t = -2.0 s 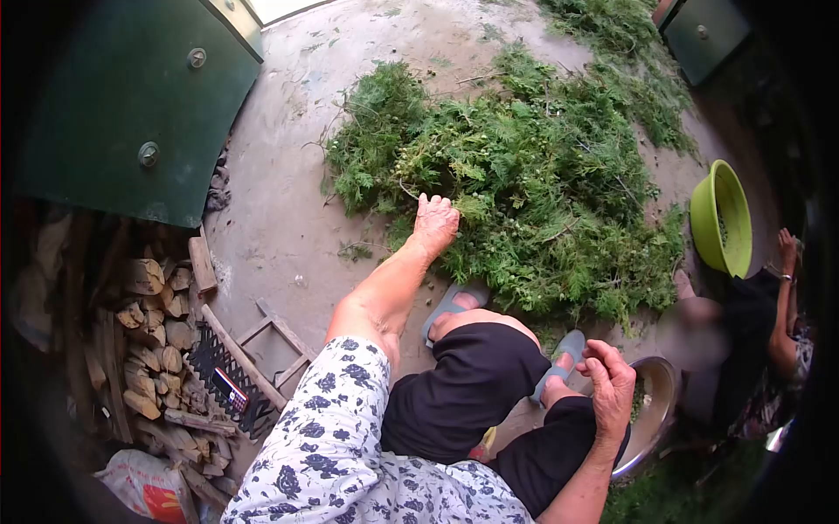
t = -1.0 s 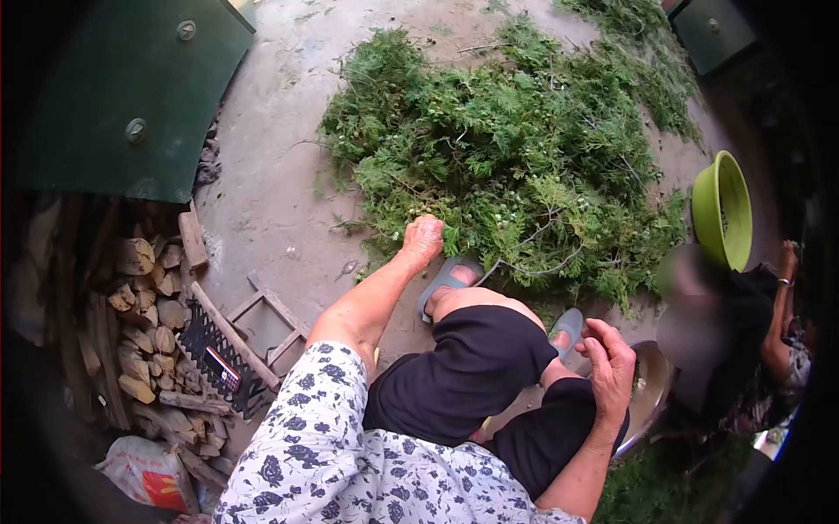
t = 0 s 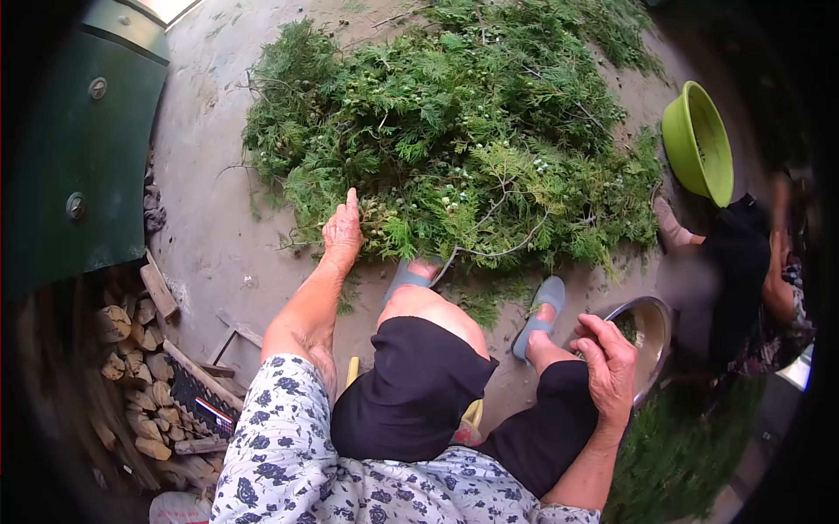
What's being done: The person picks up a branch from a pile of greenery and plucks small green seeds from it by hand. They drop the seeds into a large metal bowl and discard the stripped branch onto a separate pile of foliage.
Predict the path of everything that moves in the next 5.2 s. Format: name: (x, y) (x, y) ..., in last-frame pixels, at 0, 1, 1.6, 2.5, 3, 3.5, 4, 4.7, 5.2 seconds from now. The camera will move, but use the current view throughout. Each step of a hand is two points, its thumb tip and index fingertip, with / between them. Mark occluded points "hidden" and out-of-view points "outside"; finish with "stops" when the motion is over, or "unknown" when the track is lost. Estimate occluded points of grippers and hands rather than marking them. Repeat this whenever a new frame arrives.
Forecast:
cypress sprig with green seed cluster: (351, 223) (567, 421) (530, 476) (520, 428) (520, 431) stops
left hand: (351, 229)/(350, 189) (542, 438)/(566, 412) (530, 491)/(546, 466) (533, 456)/(541, 420) (529, 456)/(537, 419) (525, 460)/(532, 425) stops
right hand: (583, 342)/(585, 320) (579, 417)/(612, 384) (597, 496)/(606, 484) (559, 434)/(574, 420) (564, 434)/(572, 429) (579, 449)/(578, 437) (565, 438)/(566, 434) (600, 449)/(601, 442) (532, 443)/(527, 433)

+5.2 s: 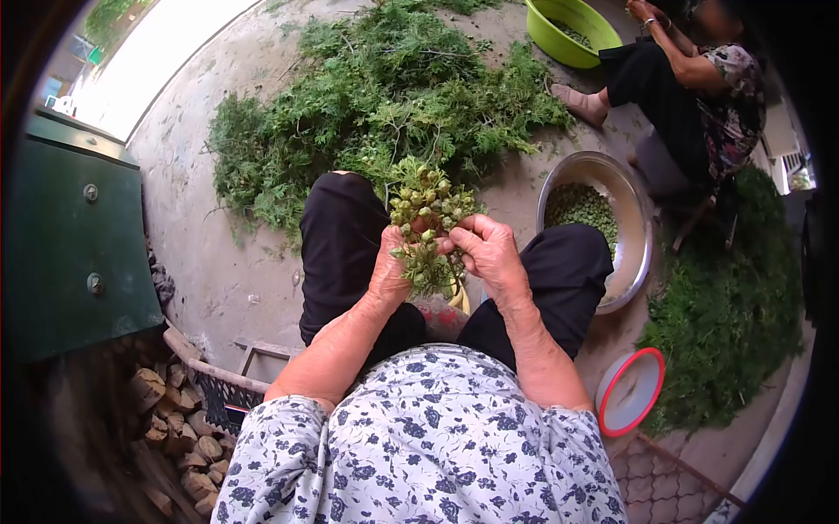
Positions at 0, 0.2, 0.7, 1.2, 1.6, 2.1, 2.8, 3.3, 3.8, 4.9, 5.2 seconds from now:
left hand: (453, 243)/(447, 218) (451, 242)/(446, 219) (440, 226)/(436, 226) (440, 227)/(438, 221) (445, 224)/(444, 223) (449, 230)/(449, 229) (454, 228)/(443, 229) (457, 235)/(450, 231) (453, 232)/(446, 234) (445, 228)/(450, 229) (454, 234)/(456, 235)
right hand: (453, 230)/(448, 229) (494, 214)/(487, 217) (473, 227)/(468, 226) (503, 211)/(500, 202) (465, 235)/(467, 207) (516, 197)/(513, 193) (580, 207)/(577, 198) (461, 230)/(458, 224) (479, 237)/(475, 218) (471, 231)/(463, 238) (466, 235)/(465, 237)

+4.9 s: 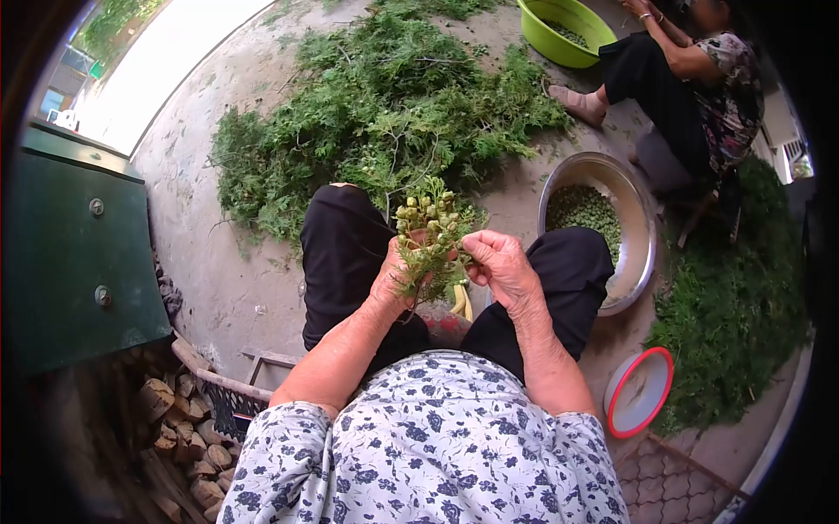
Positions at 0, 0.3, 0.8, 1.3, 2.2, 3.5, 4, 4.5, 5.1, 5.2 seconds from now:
left hand: (441, 237)/(446, 237) (450, 242)/(452, 243) (450, 242)/(453, 246) (420, 234)/(431, 229) (429, 231)/(443, 227) (439, 234)/(437, 228) (445, 238)/(445, 236) stops
right hand: (467, 239)/(460, 246) (462, 243)/(461, 245) (463, 237)/(461, 244) (487, 229)/(477, 232) (475, 235)/(469, 238) (457, 245)/(456, 235) (505, 227)/(499, 219) (445, 252)/(442, 231) (448, 254)/(449, 242) (450, 253)/(451, 241)

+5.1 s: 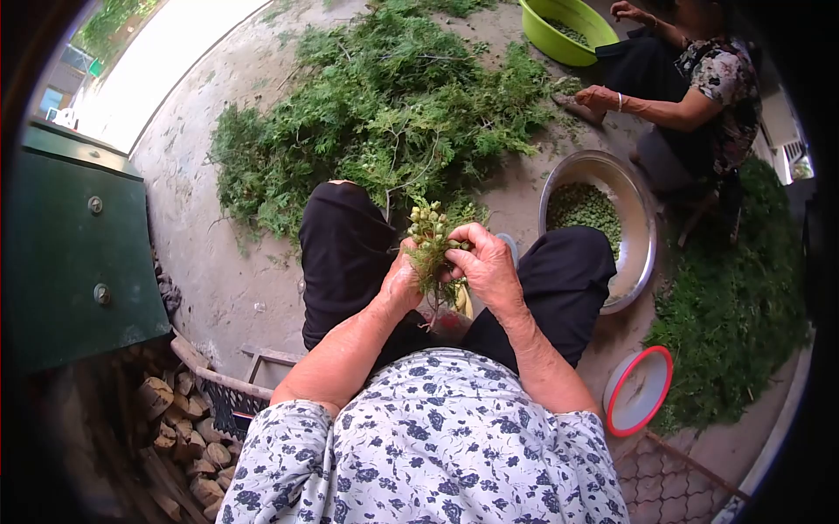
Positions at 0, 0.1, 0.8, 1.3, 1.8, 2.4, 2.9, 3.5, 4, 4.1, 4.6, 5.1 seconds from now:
cypress sprig with green seed cluster: (434, 244) (435, 243) (443, 232) (448, 234) (451, 225) (448, 218) (443, 222) (434, 220) (441, 223) (438, 224) (434, 219) (446, 223)
left hand: (439, 233)/(450, 240) (440, 233)/(450, 238) (425, 218)/(443, 220) (459, 252)/(456, 220) (463, 234)/(465, 223) (460, 217)/(466, 204) (443, 221)/(453, 218) (444, 225)/(448, 227) (456, 235)/(456, 238) (457, 237)/(457, 239) (447, 228)/(449, 231) (454, 231)/(457, 237)
right hand: (449, 252)/(451, 239) (451, 251)/(452, 238) (482, 231)/(480, 224) (483, 233)/(481, 219) (493, 230)/(493, 223) (524, 218)/(516, 207) (655, 240)/(657, 228) (647, 231)/(650, 229) (471, 227)/(480, 222) (472, 227)/(478, 223) (509, 217)/(507, 209) (542, 225)/(543, 214)

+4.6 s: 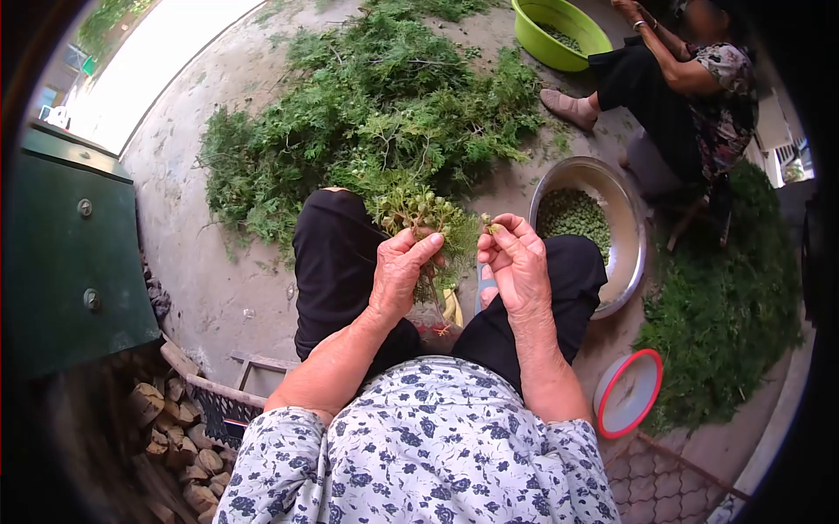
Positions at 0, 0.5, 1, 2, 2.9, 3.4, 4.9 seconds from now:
cypress sprig with green seed cluster: (425, 229) (437, 233) (436, 239) (447, 243) (446, 242) (448, 242) (445, 250)
left hand: (438, 238)/(440, 241) (445, 242)/(448, 247) (450, 255)/(451, 252) (457, 254)/(460, 256) (459, 257)/(456, 257) (461, 263)/(457, 261) (450, 263)/(445, 258)
right hand: (501, 227)/(499, 220) (533, 236)/(534, 224) (464, 254)/(464, 245) (476, 254)/(480, 230) (477, 242)/(472, 235) (474, 245)/(477, 239) (511, 226)/(502, 225)

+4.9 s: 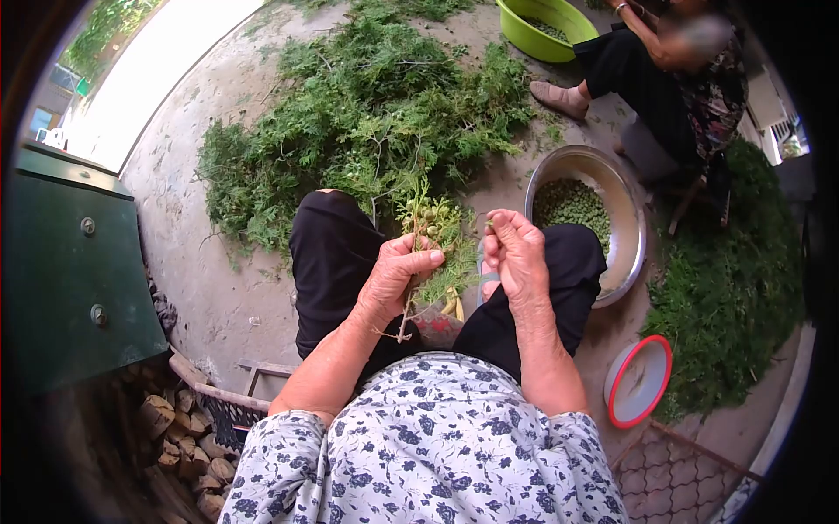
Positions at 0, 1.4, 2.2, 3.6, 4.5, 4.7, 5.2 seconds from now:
left hand: (440, 255)/(436, 250) (458, 257)/(451, 260) (445, 252)/(442, 268) (452, 257)/(430, 239) (436, 246)/(436, 230) (422, 236)/(426, 227) (431, 250)/(431, 241)
right hand: (500, 215)/(492, 215) (616, 216)/(615, 204) (501, 210)/(498, 213) (464, 235)/(473, 236) (455, 253)/(458, 247) (477, 236)/(480, 234) (463, 238)/(455, 230)

